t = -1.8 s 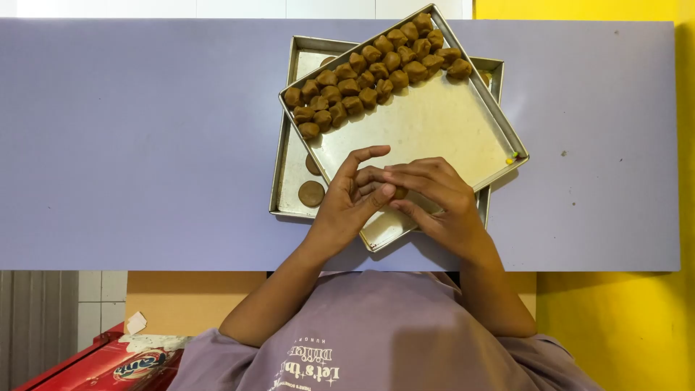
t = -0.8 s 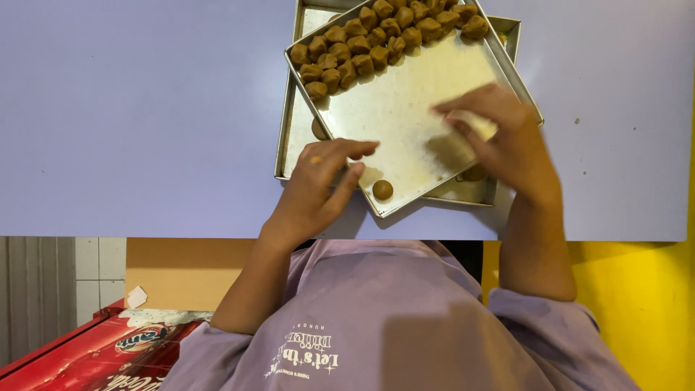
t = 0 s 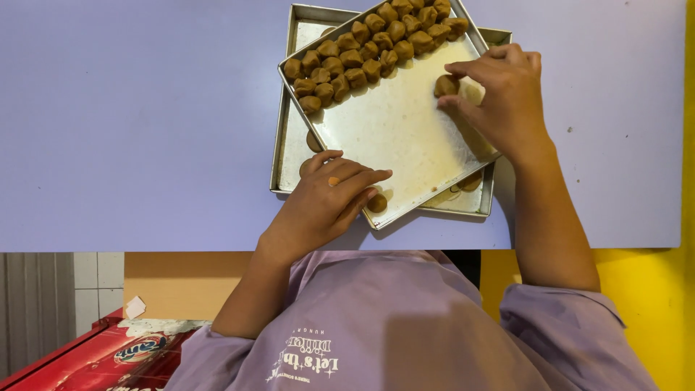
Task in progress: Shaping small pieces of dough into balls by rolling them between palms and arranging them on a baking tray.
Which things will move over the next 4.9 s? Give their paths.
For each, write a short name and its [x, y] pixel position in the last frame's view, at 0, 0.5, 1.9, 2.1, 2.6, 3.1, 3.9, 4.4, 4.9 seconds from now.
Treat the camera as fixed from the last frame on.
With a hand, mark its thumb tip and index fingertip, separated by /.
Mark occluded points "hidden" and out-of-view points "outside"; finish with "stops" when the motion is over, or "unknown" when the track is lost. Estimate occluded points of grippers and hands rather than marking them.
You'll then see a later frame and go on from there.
brown dough ball: [446, 87] [399, 161] hidden hidden hidden hidden hidden hidden hidden
left hand: [370, 189]/[387, 177] [336, 131]/[364, 91] [353, 103]/[398, 62] [398, 121]/[449, 109] [366, 236]/[369, 77] [370, 88]/[426, 72] [406, 114]/[461, 110] [398, 115]/[437, 118] [362, 83]/[417, 72]
right hand: [437, 104]/[449, 71] [388, 180]/[390, 143] [345, 231]/[345, 108] [305, 289]/[275, 173] [340, 289]/[308, 160] [349, 270]/[366, 114] [330, 315]/[293, 189] [374, 217]/[373, 74] [342, 251]/[330, 139]

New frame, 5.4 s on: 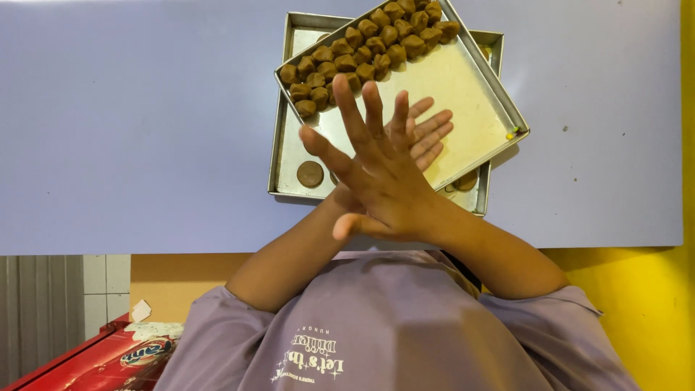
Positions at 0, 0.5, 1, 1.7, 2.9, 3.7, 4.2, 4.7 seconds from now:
brown dough ball: hidden hidden hidden hidden [373, 153] [357, 180] stops
left hand: [386, 107]/[417, 73] [385, 106]/[422, 126] [351, 86]/[418, 79] [336, 85]/[397, 71] [346, 90]/[413, 72] [243, 110]/[260, 86] [255, 115]/[269, 100] [267, 113]/[278, 101]
right hand: [335, 236]/[307, 133] [382, 154]/[387, 39] [327, 265]/[291, 170] [330, 227]/[320, 131] [372, 175]/[373, 133] [370, 173]/[350, 157] [415, 102]/[357, 62] [364, 95]/[353, 63]

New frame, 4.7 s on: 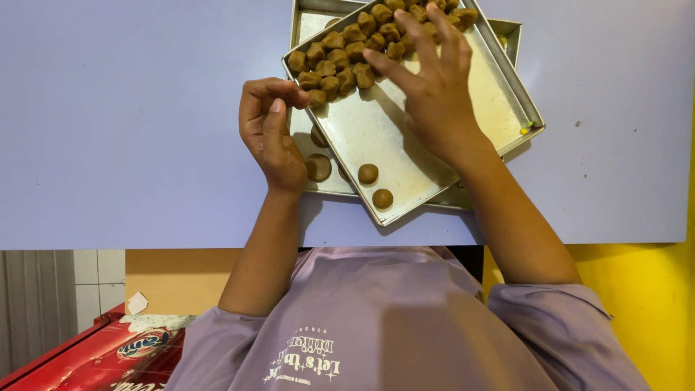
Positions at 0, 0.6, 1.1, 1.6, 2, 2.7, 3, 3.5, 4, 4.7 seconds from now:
brown dough piece: [364, 76] [361, 92] [368, 109] [390, 94] hidden hidden hidden hidden hidden hidden
left hand: [279, 103]/[290, 91] [279, 105]/[288, 94] [282, 101]/[291, 93] [316, 101]/[327, 58] [379, 68]/[427, 42] [403, 70]/[459, 65] [411, 81]/[462, 76] [377, 201]/[374, 66] [419, 110]/[441, 80] [424, 112]/[459, 118]
right hand: [375, 86]/[367, 51] [395, 99]/[360, 68] [358, 132]/[362, 103] [398, 92]/[385, 68] [355, 182]/[351, 59] [337, 267]/[305, 185] [336, 287]/[294, 202] [353, 237]/[332, 124] [389, 168]/[390, 58] [401, 166]/[409, 39]

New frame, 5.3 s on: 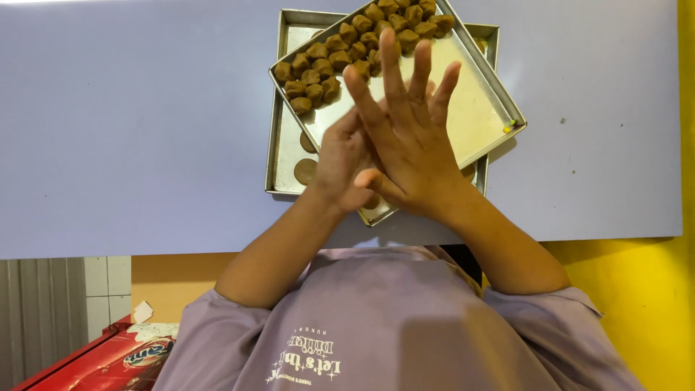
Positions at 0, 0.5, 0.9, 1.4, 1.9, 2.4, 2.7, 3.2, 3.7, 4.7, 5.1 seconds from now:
brown dough piece: hidden hidden hidden [369, 158] [373, 168] [381, 161] [505, 112] [494, 120] [490, 117] [493, 126] [493, 126]
left hand: [360, 98]/[414, 69] [395, 104]/[462, 93] [378, 94]/[443, 68] [313, 129]/[348, 36] [326, 166]/[390, 47] [341, 169]/[389, 74] [325, 126]/[339, 97] [307, 112]/[325, 99] [307, 109]/[323, 99] [240, 73]/[249, 65] [241, 78]/[250, 71]
right hand: [348, 203]/[333, 93] [312, 261]/[258, 152] [381, 230]/[350, 148] [389, 158]/[373, 125] [379, 168]/[380, 153] [389, 156]/[382, 141] [506, 111]/[515, 92] [508, 108]/[494, 99] [478, 116]/[480, 98] [501, 115]/[497, 109] [517, 112]/[502, 110]

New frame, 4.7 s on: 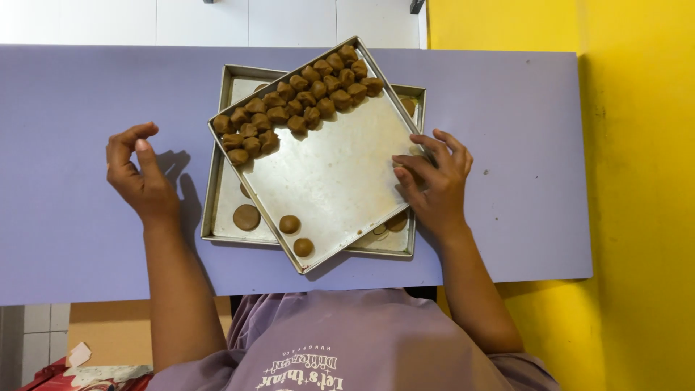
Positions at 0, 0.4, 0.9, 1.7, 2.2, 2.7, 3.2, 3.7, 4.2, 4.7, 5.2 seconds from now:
brown dough ball: [289, 224] [289, 224] [289, 224] [289, 224] [289, 224] [289, 224] [273, 227] [269, 230] [265, 231] [262, 231] [258, 231]
left hand: [138, 141]/[153, 130] [141, 145]/[155, 135] [175, 162]/[190, 151] [234, 218]/[248, 187] [222, 211]/[240, 190] [176, 196]/[193, 163] [168, 167]/[156, 123] [178, 170]/[177, 128] [176, 174]/[180, 132] stops
right hand: [398, 167]/[397, 160] [408, 166]/[400, 162] [395, 170]/[387, 165] [419, 185]/[412, 175] [410, 186]/[404, 173] [350, 221]/[344, 197] [249, 286]/[233, 232] [249, 271]/[236, 228] [243, 276]/[232, 223] [242, 282]/[230, 235] [245, 282]/[232, 243]

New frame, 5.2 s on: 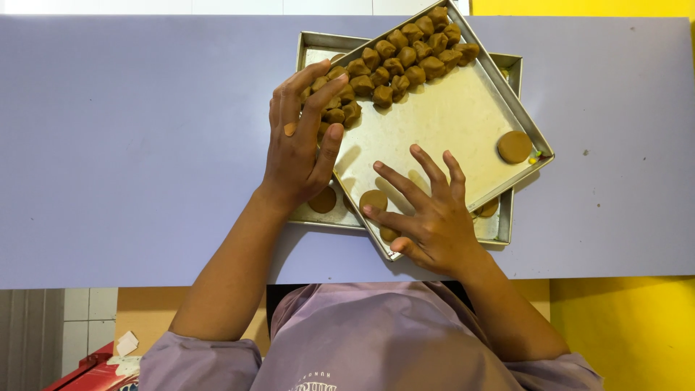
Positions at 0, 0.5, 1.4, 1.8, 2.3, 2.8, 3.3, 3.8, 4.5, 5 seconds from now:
left hand: [336, 124]/[343, 82] [336, 125]/[344, 83] [335, 125]/[346, 87] [335, 125]/[349, 87] [335, 124]/[348, 87] [340, 127]/[353, 93] stops
right hand: [395, 252]/[360, 211] [412, 245]/[375, 200] [400, 264]/[361, 211] [402, 247]/[389, 212] [385, 244]/[387, 223] [399, 280]/[382, 229] [418, 292]/[386, 231] [409, 282]/[378, 225] [431, 270]/[385, 239] [434, 265]/[391, 226]

